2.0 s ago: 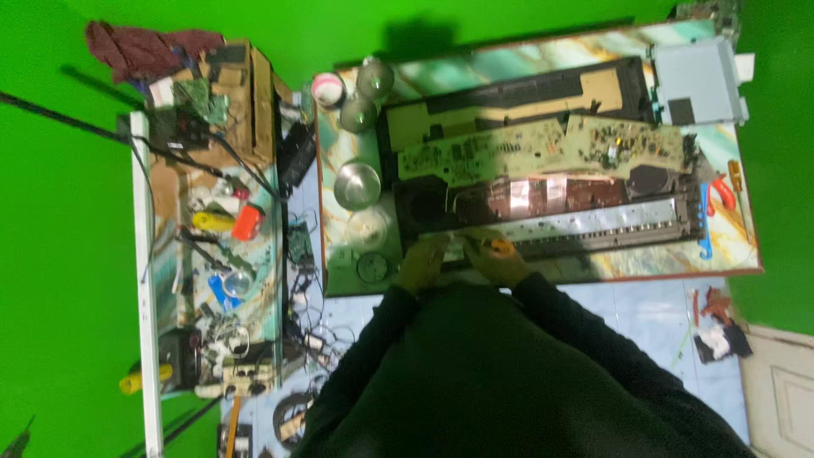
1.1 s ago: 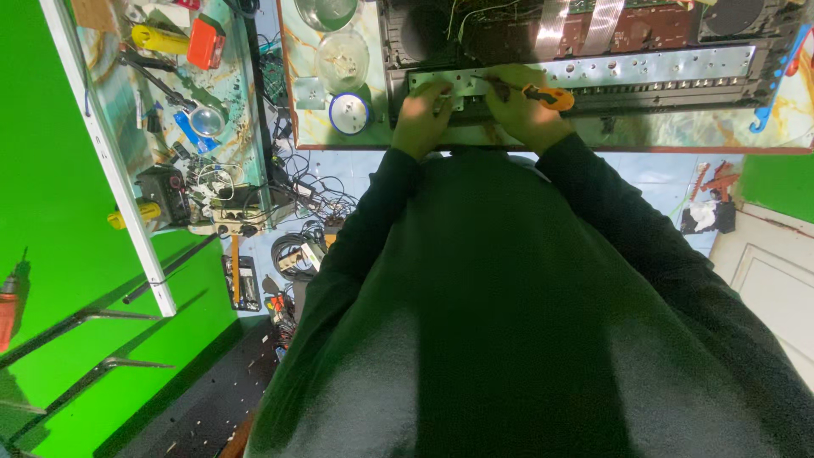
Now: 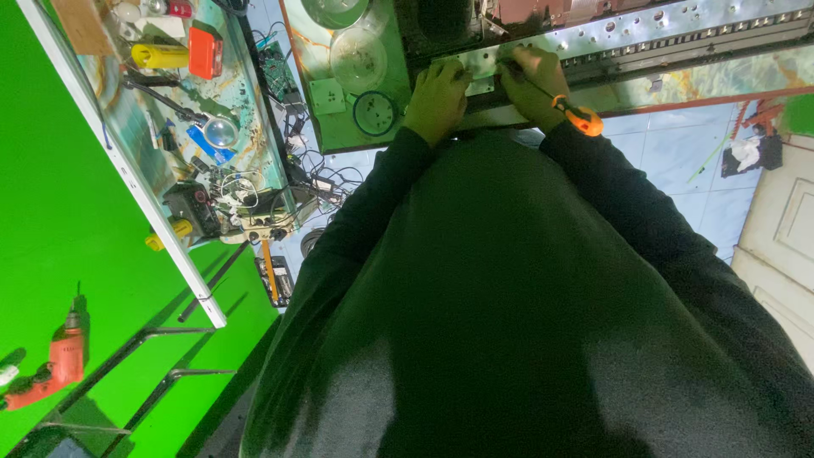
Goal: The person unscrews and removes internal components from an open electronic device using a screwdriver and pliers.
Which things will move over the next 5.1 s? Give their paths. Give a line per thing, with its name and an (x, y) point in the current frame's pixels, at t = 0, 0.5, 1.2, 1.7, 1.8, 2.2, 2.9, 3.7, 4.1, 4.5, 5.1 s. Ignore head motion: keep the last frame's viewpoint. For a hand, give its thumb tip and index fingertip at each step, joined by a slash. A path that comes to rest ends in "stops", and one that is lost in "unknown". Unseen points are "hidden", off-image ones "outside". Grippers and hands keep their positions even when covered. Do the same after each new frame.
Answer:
orange-handled screwdriver: (570, 112) (576, 100) (588, 109) (615, 104) (617, 112) (610, 98) (614, 97) (611, 85) (595, 78) (496, 79) (489, 71)
small green circuit board strip: (481, 87) (481, 88) (480, 78) (478, 71) (477, 74) (480, 63) (472, 67) (475, 64) (462, 64) (457, 95) (457, 95)
left hand: (462, 97)/(471, 74) (467, 94)/(473, 75) (458, 89)/(469, 73) (455, 74)/(454, 65) (457, 69)/(451, 60) (448, 75)/(453, 52) (439, 86)/(440, 69) (453, 87)/(457, 64) (467, 81)/(469, 60) (495, 101)/(500, 65) (492, 70)/(490, 55)
right hand: (501, 65)/(499, 58) (494, 81)/(499, 73) (492, 83)/(495, 75) (505, 67)/(509, 66) (506, 69)/(510, 68) (502, 73)/(507, 73) (502, 72)/(503, 70) (508, 69)/(515, 68) (524, 76)/(530, 78) (553, 82)/(547, 79) (556, 79)/(540, 60)

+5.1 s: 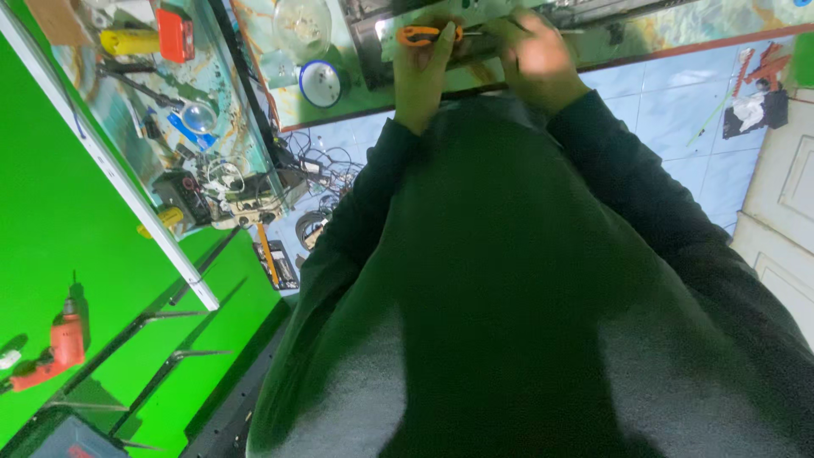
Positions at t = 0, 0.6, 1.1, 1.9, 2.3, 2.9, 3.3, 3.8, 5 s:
orange-handled screwdriver: (435, 34) (547, 16) (630, 7) outside outside stops
left hand: (446, 35)/(445, 19) (527, 15)/(518, 5) (588, 18)/(582, 2) (580, 4)/outside outside outside (704, 12)/outside (684, 26)/outside (570, 27)/outside
right hand: (513, 41)/(495, 21) (603, 14)/(605, 3) (657, 1)/outside outside outside outside (706, 31)/(718, 7) (682, 19)/(685, 12) (585, 24)/outside

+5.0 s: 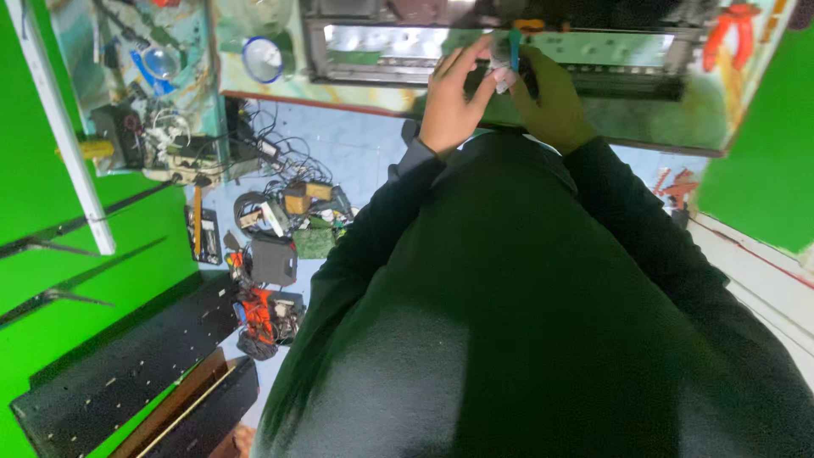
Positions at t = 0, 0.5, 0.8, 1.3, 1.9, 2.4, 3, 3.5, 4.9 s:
blue-handled cleaning brush: (515, 53) (345, 57) (350, 57) (353, 54) (409, 61) (386, 48) (380, 39) (359, 36) (385, 47)
small green circuit board strip: (349, 66) (349, 66) (349, 66) (354, 37) (359, 30) (357, 29) (356, 22) (359, 24) (368, 29)
left hand: (495, 75)/(487, 31) (352, 74)/(346, 38) (349, 72)/(343, 65) (347, 60)/(345, 46) (345, 31)/(350, 22) (345, 31)/(350, 25) (342, 30)/(348, 22) (345, 43)/(343, 33) (346, 54)/(348, 47)
right hand: (506, 76)/(509, 53) (387, 75)/(395, 45) (380, 76)/(390, 44) (377, 83)/(386, 51) (425, 70)/(439, 83) (410, 46)/(427, 63) (425, 49)/(428, 70) (407, 51)/(408, 64) (423, 37)/(430, 62)

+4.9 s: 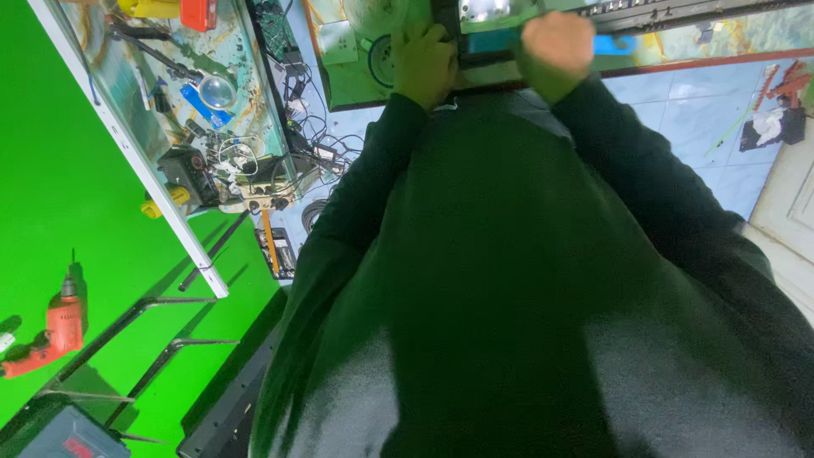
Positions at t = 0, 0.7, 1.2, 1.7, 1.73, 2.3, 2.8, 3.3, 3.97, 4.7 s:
blue-handled cleaning brush: (541, 43) (530, 48) (538, 56) (544, 51) (544, 51) (524, 39) (547, 36) (536, 43) (577, 26) (580, 21)
left hand: (454, 57)/(453, 49) (450, 42)/(463, 11) (463, 31)/(463, 24) (451, 34)/(457, 25) (450, 34)/(458, 25) (445, 39)/(457, 19) (442, 37)/(456, 18) (446, 51)/(454, 25) (454, 39)/(452, 27) (447, 44)/(450, 24)
right hand: (539, 18)/(550, 43) (500, 44)/(524, 50) (510, 49)/(532, 57) (527, 39)/(546, 59) (530, 37)/(546, 57) (507, 28)/(527, 48) (516, 25)/(543, 41) (522, 30)/(542, 48) (576, 12)/(588, 36) (552, 15)/(574, 26)

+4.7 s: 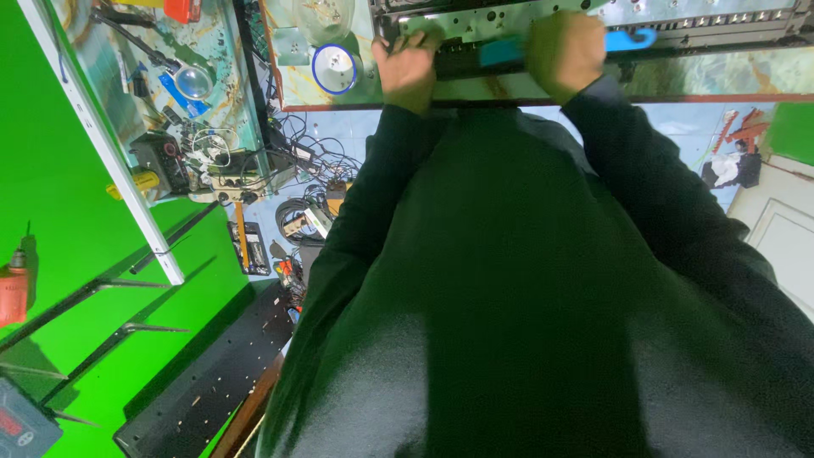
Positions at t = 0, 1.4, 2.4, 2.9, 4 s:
blue-handled cleaning brush: (553, 47) (584, 49) (590, 59) (551, 59) (530, 66)
small green circuit board strip: hidden (450, 53) (450, 53) (450, 53) (451, 33)
left hand: (429, 54)/(433, 35) (451, 56)/(450, 33) (494, 65)/(479, 53) (475, 72)/(470, 41) (431, 44)/(449, 29)
right hand: (528, 38)/(547, 51) (563, 38)/(569, 44) (566, 61)/(582, 59) (536, 60)/(547, 57) (501, 62)/(520, 70)

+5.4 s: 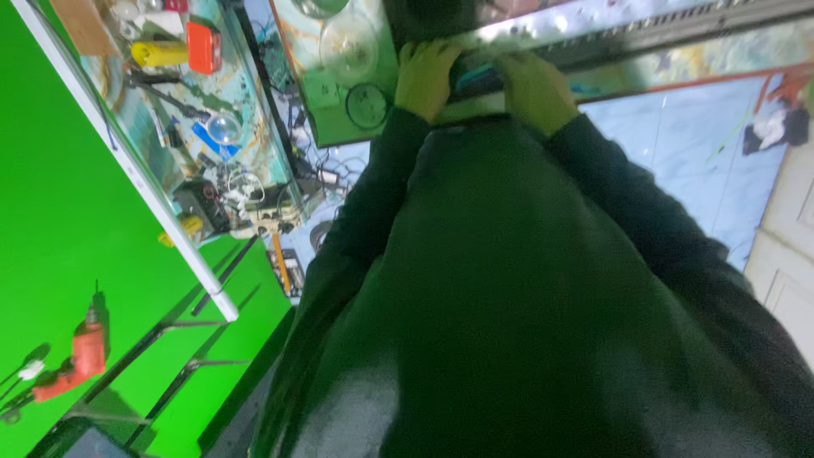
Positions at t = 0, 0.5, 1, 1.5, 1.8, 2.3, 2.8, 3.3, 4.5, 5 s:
blue-handled cleaning brush: (509, 76) (513, 76) (501, 79) (513, 96) (522, 77) (534, 78) (531, 79) (561, 80) (582, 86) (717, 116)
small green circuit board strip: (471, 61) (457, 65) (466, 54) (472, 73) (473, 69) (475, 62) (472, 71) hidden (422, 50) (422, 50)
left hand: (441, 67)/(458, 48) (431, 63)/(441, 50) (431, 60)/(455, 46) (446, 56)/(463, 44) (455, 79)/(458, 45) (441, 61)/(441, 52) (450, 71)/(451, 57) (459, 74)/(458, 64) (512, 54)/(509, 31) (674, 55)/(671, 42)
right hand: (507, 74)/(498, 57) (510, 77)/(502, 59) (491, 75)/(491, 68) (490, 95)/(502, 92) (501, 72)/(513, 68) (530, 65)/(539, 87) (534, 72)/(541, 82) (549, 78)/(560, 80) (578, 97)/(583, 66) (705, 133)/(721, 112)

